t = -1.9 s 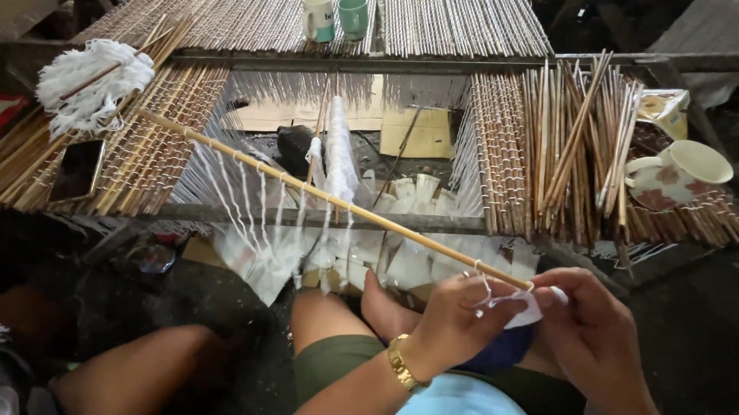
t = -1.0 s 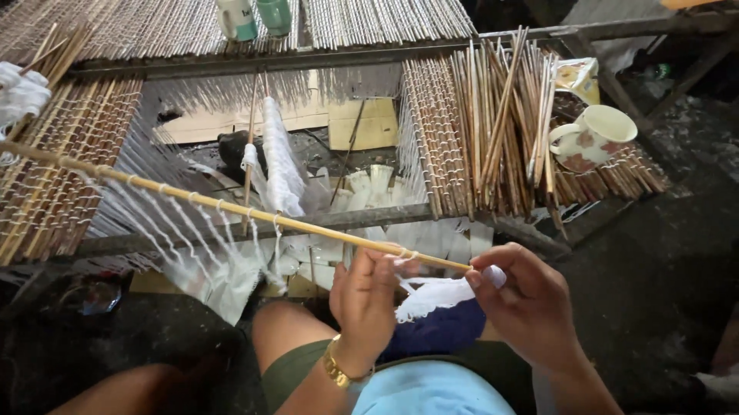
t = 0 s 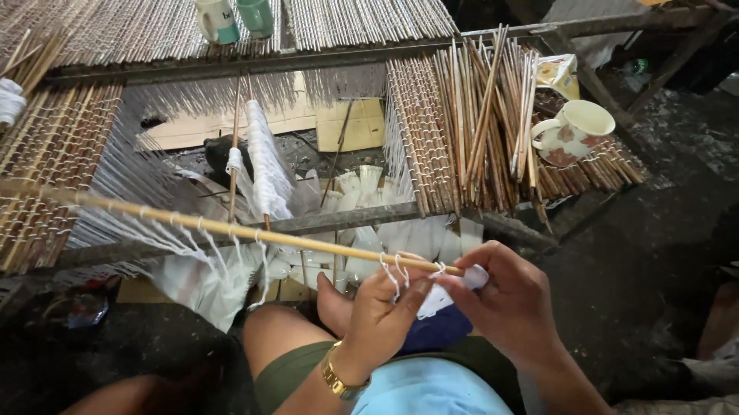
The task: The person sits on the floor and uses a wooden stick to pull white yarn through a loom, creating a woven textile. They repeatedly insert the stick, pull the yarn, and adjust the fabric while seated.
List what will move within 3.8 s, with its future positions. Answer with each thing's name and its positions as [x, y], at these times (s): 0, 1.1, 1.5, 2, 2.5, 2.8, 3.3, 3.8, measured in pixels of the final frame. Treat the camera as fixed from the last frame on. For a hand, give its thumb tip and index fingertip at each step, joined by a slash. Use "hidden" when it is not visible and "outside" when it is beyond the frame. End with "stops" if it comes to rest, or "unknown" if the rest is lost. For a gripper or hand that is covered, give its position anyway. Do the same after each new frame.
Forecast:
wooden stick with hanging white strings: [225, 228] [231, 193] [302, 196] [295, 176] [280, 198] [246, 189] [232, 189] [209, 186]
bundle of white strings: [445, 293] [435, 288] [469, 275] [494, 268] [465, 287] [453, 281] [437, 284] [431, 283]
left hand: [420, 276]/[434, 274] [327, 244]/[343, 259] [319, 237]/[336, 259] [374, 274]/[377, 245] [420, 275]/[423, 265] [439, 262]/[450, 262] [411, 258]/[416, 258] [407, 267]/[403, 260]
right hand: [441, 281]/[460, 272] [459, 262]/[447, 251] [496, 245]/[490, 239] [513, 236]/[508, 229] [496, 245]/[481, 239] [478, 260]/[466, 251] [459, 256]/[448, 247] [450, 252]/[434, 246]

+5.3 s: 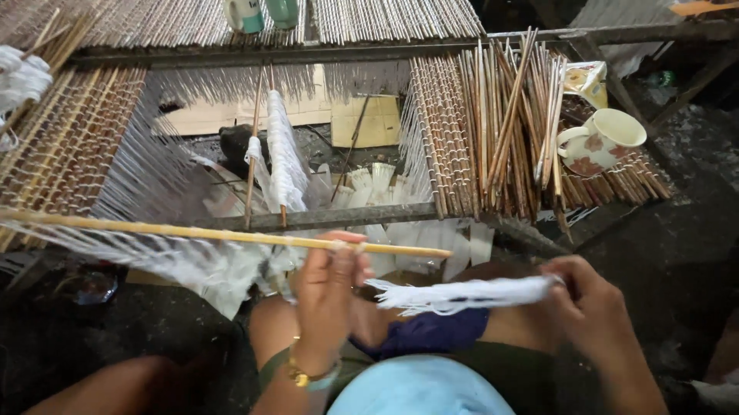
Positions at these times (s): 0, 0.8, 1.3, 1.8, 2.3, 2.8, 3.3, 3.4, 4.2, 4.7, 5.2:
wooden stick with hanging white strings: [219, 234] [185, 236] [204, 225] [216, 185] [432, 168] [491, 92] [344, 41] [353, 54] [363, 43] [387, 113] [404, 123]
bundle of white strings: [468, 294] [487, 310] [499, 320] stops
left hand: [347, 251]/[360, 244] [405, 283]/[420, 273] [377, 269]/[396, 273] [381, 285]/[391, 301] [188, 174]/[186, 130] [239, 108]/[286, 100] [289, 109]/[292, 112] [309, 132]/[311, 139] [343, 144]/[338, 141] [358, 186]/[362, 188] [400, 194]/[396, 186]
right hand: [554, 293]/[541, 277] [444, 294]/[422, 279] [456, 276]/[434, 252] [501, 246]/[475, 228] [648, 216]/[642, 199] unknown

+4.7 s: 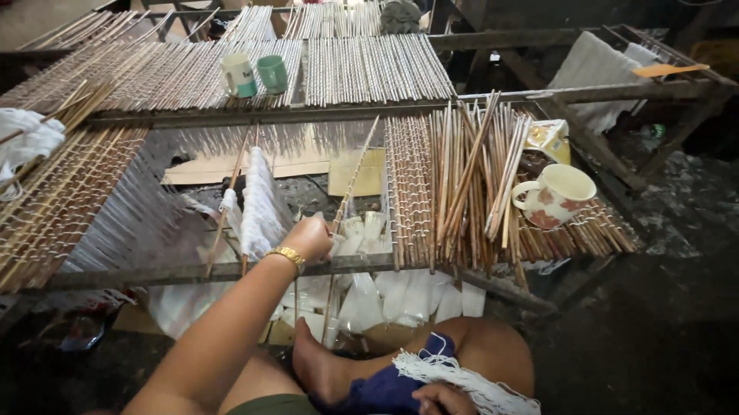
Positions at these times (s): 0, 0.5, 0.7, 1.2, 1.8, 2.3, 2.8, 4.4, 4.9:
wooden stick with hanging white strings: [357, 171] [376, 180] [384, 185] stops
bundle of white strings: [468, 382] [468, 382] [468, 382] [465, 392] [410, 358] [361, 325] [374, 311] [289, 316] [329, 373]
wooden stick: hidden hidden hidden hidden [506, 175] [524, 205] [444, 390] [260, 283] [389, 333]
left hand: [323, 240]/[328, 241] [367, 248]/[365, 240] [386, 245]/[387, 228] [419, 297]/[419, 278] [426, 364]/[419, 360] [334, 306]/[370, 294] [370, 307]/[379, 290] [254, 273]/[275, 284] [292, 337]/[315, 307]
right hand: [420, 401]/[413, 396] [429, 406]/[417, 403] outside/[447, 412] [545, 410]/[539, 398] [483, 227]/[497, 227] [512, 232]/[537, 208] [372, 326]/[382, 331] [359, 396]/[359, 371] [413, 349]/[401, 324]

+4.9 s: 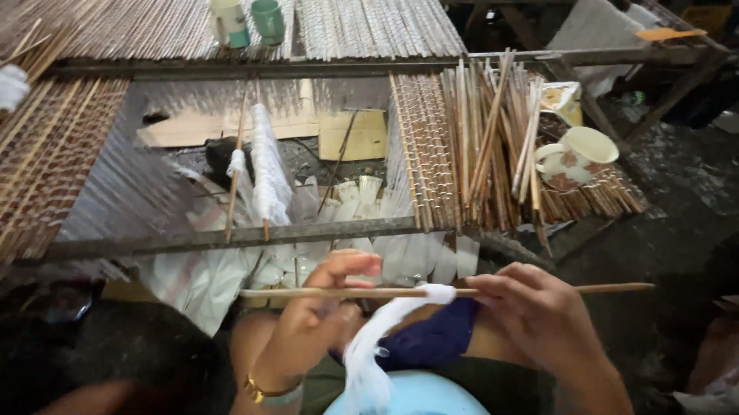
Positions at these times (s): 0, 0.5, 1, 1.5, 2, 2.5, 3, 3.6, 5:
bundle of white strings: [379, 332] [416, 313] [429, 294] [431, 295] [447, 289] [432, 302] [436, 297] [450, 290] [448, 301]
wooden stick: [448, 292] [406, 279] [400, 263] [391, 264] [373, 251] [382, 265] [390, 264] [411, 259] [413, 260]
left hand: [361, 299]/[378, 269] [354, 274]/[359, 253] [414, 286]/[423, 283] [395, 271]/[408, 267] [438, 304]/[431, 301] [401, 288]/[391, 273] [419, 286]/[426, 292] [427, 292]/[428, 295] [376, 274]/[384, 279]
right hand: [474, 306]/[462, 283] [451, 292]/[435, 275] [457, 282]/[445, 274] [447, 281]/[450, 282] [445, 295]/[447, 277] [452, 285]/[445, 281] [432, 292]/[447, 281] [450, 279]/[461, 277] [466, 278]/[445, 262]

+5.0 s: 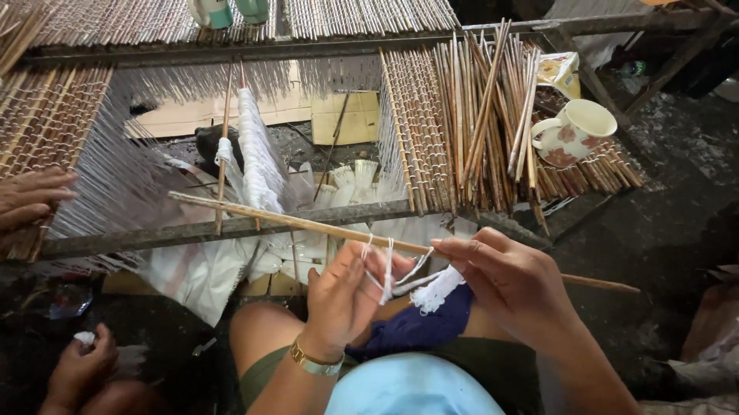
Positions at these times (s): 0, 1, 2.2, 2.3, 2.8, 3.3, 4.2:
bundle of white strings: [441, 286] [438, 294] [493, 266] [502, 259] [471, 283] [435, 283] [454, 277]
wooden stick: [404, 246] [403, 248] [486, 198] [478, 191] [471, 234] [397, 249] [295, 218]
left hand: [366, 261]/[375, 266] [360, 257]/[379, 267] [301, 261]/[319, 279] [298, 271]/[313, 279] [364, 239]/[367, 203] [401, 254]/[418, 246] [446, 278]/[449, 272]
right hand: [459, 262]/[437, 247] [464, 265]/[440, 248] [552, 220]/[549, 201] [562, 218]/[558, 198] [511, 244]/[505, 235] [465, 273]/[455, 260] [472, 263]/[456, 258]

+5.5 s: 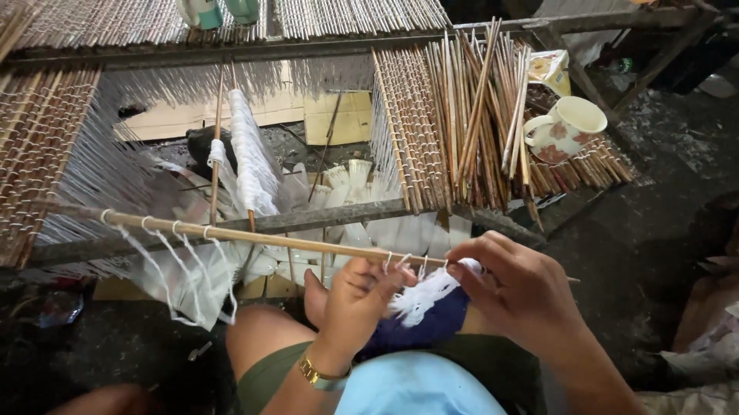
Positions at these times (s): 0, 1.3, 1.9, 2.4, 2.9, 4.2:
bundle of white strings: [432, 289] [510, 267] [442, 286] [454, 284] [445, 289] [431, 287]
wooden stick: [306, 244] [396, 164] [232, 203] [237, 216] [235, 221] [237, 195]
left hand: [397, 271]/[398, 264] [310, 269]/[318, 277] [411, 256]/[421, 235] [435, 278]/[441, 274] [428, 269]/[436, 272] [416, 261]/[424, 251]
right hand: [456, 267]/[453, 259] [564, 213]/[550, 198] [489, 260]/[467, 253] [483, 268]/[465, 258] [472, 263]/[463, 257] [471, 256]/[462, 248]

